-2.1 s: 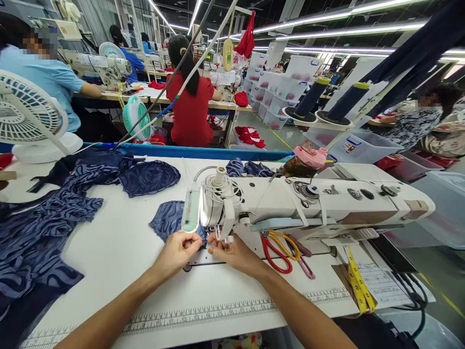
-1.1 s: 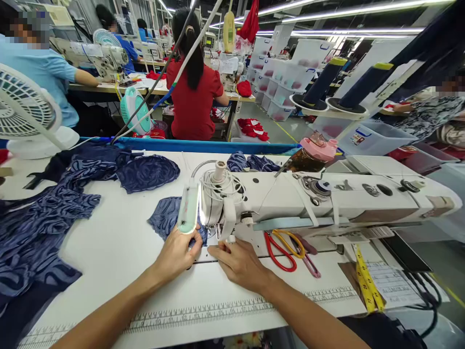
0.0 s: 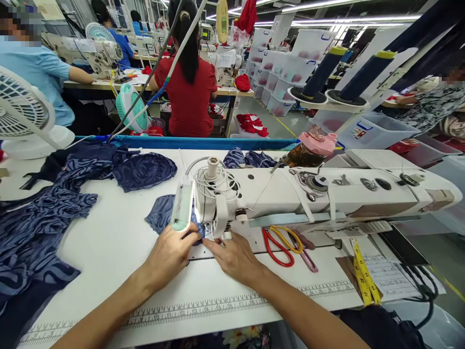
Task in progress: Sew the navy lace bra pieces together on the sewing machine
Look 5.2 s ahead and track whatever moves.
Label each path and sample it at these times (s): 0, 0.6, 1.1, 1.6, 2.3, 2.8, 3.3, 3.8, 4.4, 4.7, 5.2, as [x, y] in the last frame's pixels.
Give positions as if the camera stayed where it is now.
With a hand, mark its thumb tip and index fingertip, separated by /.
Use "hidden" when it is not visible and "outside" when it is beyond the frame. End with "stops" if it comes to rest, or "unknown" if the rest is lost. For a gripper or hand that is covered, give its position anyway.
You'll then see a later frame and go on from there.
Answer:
navy lace bra cup piece: [166, 214] [166, 213] [166, 213] [167, 205] [166, 202] [166, 201] [167, 202] [166, 203] [165, 206] [160, 225] [163, 245]
left hand: [187, 239]/[201, 239] [180, 245]/[200, 241] [188, 247]/[199, 242] [182, 235]/[200, 231] [183, 236]/[199, 232] [185, 235]/[198, 231] [177, 236]/[199, 230] [177, 243]/[201, 230] [185, 226]/[191, 227] [176, 244]/[181, 247] [172, 269]/[183, 271]
right hand: [217, 244]/[203, 239] [217, 244]/[203, 240] [224, 231]/[227, 241] [229, 229]/[227, 231] [233, 238]/[230, 241] [229, 237]/[224, 238] [230, 229]/[224, 234] [231, 232]/[224, 234] [229, 231]/[224, 237] [223, 235]/[222, 242] [199, 264]/[193, 266]

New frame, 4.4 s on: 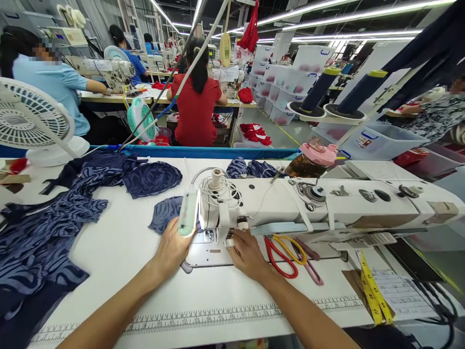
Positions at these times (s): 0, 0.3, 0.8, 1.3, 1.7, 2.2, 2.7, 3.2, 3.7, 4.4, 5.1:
navy lace bra cup piece: [170, 213] [165, 231] [168, 251] [196, 328] [223, 333] [222, 336] [221, 334] [222, 331] [218, 321] [211, 323] [214, 326]
red and yellow handled scissors: [283, 251] [283, 251] [283, 251] [283, 251] [283, 251] [283, 251] [283, 251] [283, 251] [283, 251] [283, 256] [248, 307]
left hand: [189, 234]/[195, 235] [180, 251]/[185, 255] [176, 275]/[186, 278] [204, 274]/[200, 276] [210, 278]/[211, 277] [208, 277]/[211, 275] [205, 276]/[207, 281] [206, 276]/[211, 277] [209, 278]/[207, 281] [210, 269]/[210, 271] [213, 271]/[213, 272]
right hand: [232, 240]/[226, 246] [226, 243]/[225, 250] [202, 272]/[196, 273] [215, 272]/[204, 269] [218, 276]/[214, 274] [216, 282]/[215, 285] [214, 279]/[214, 283] [215, 277]/[216, 280] [228, 269]/[223, 270] [288, 263]/[284, 251] [243, 306]/[254, 305]

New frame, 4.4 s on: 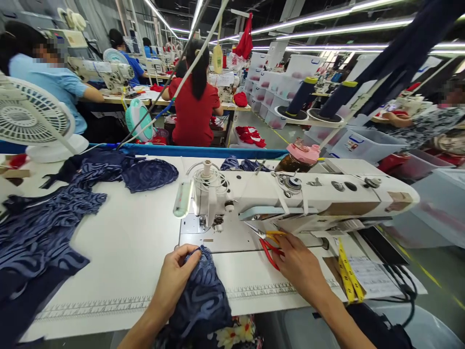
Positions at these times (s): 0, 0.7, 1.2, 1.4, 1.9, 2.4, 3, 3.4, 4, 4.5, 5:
navy lace bra cup piece: [203, 296] [206, 298] [207, 299] [207, 299] [208, 297] [206, 293] [212, 294] [207, 295] [202, 305] [197, 304] [201, 300]
red and yellow handled scissors: [270, 242] [236, 284] [236, 285] [236, 284] [238, 286] [241, 280] [239, 280] [262, 247] [266, 243] stops
left hand: [203, 250]/[203, 255] [205, 252]/[206, 255] [204, 255]/[205, 258] [204, 256]/[206, 259] [206, 256]/[206, 261] [206, 251]/[205, 256] [212, 256]/[211, 261] [207, 253]/[206, 259] [209, 264]/[205, 274] [204, 262]/[204, 267] [194, 280]/[204, 274]
right hand: [273, 248]/[271, 239] [232, 284]/[242, 283] [229, 285]/[242, 288] [230, 283]/[240, 284] [228, 286]/[245, 294] [232, 281]/[244, 273] [231, 279]/[243, 276] [263, 250]/[266, 247] [237, 239]/[234, 247] [212, 256]/[207, 257] [214, 265]/[209, 271]

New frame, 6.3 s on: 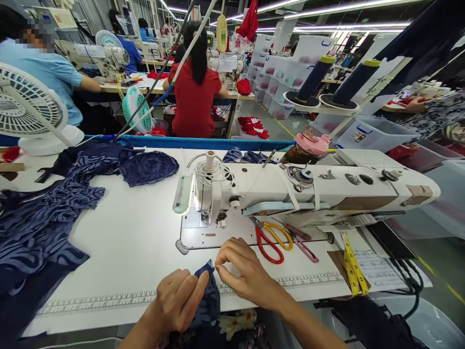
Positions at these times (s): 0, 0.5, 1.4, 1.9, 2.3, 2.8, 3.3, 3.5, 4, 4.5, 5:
navy lace bra cup piece: [206, 299] [208, 299] [186, 299] [161, 226] [170, 207] stops
left hand: [197, 282]/[206, 276] [198, 279]/[208, 276] [194, 263]/[188, 271] [190, 238]/[199, 231] unknown
right hand: [223, 263]/[222, 269] [221, 257]/[225, 262] [206, 255]/[205, 257] [207, 245]/[198, 237] [204, 240]/[201, 225] [243, 228]/[238, 223] [251, 225]/[248, 230] [245, 220]/[239, 219] [247, 220]/[242, 221] [210, 229]/[215, 241] [210, 230]/[207, 231]

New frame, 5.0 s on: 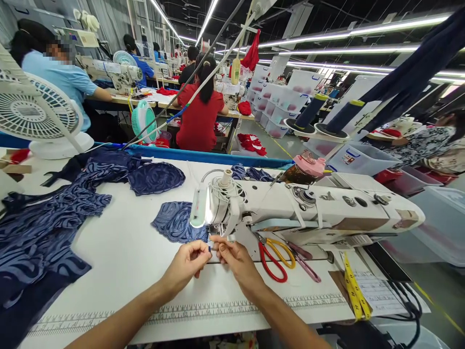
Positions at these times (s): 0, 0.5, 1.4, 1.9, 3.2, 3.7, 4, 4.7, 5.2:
left hand: [213, 251]/[207, 260] [215, 256]/[206, 262] [218, 255]/[209, 262] [199, 233]/[196, 241] [203, 233]/[199, 238] [188, 242]/[203, 240] [196, 242]/[206, 242] stops
right hand: [218, 243]/[213, 245] [234, 248]/[239, 270] [213, 253]/[214, 257] [223, 246]/[213, 241] [225, 246]/[213, 241] [222, 245]/[209, 238] [222, 243]/[210, 236] [224, 241]/[219, 244] [217, 236]/[212, 240]

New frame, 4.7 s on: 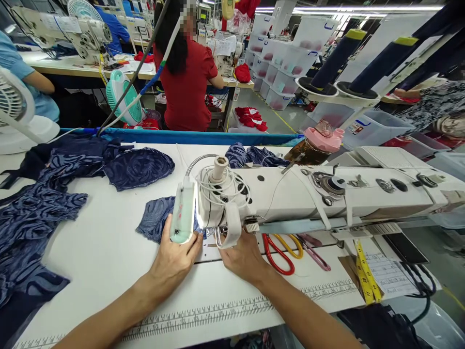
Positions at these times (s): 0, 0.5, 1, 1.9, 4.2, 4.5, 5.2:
navy lace bra cup piece: [161, 218] [161, 218] [161, 218] [162, 218] hidden [159, 207] [160, 205]
right hand: [222, 237]/[217, 240] [213, 232]/[209, 236] [215, 238]/[205, 234] [219, 240]/[206, 233] [227, 240]/[222, 237] [235, 232]/[225, 234] [232, 234]/[222, 236]

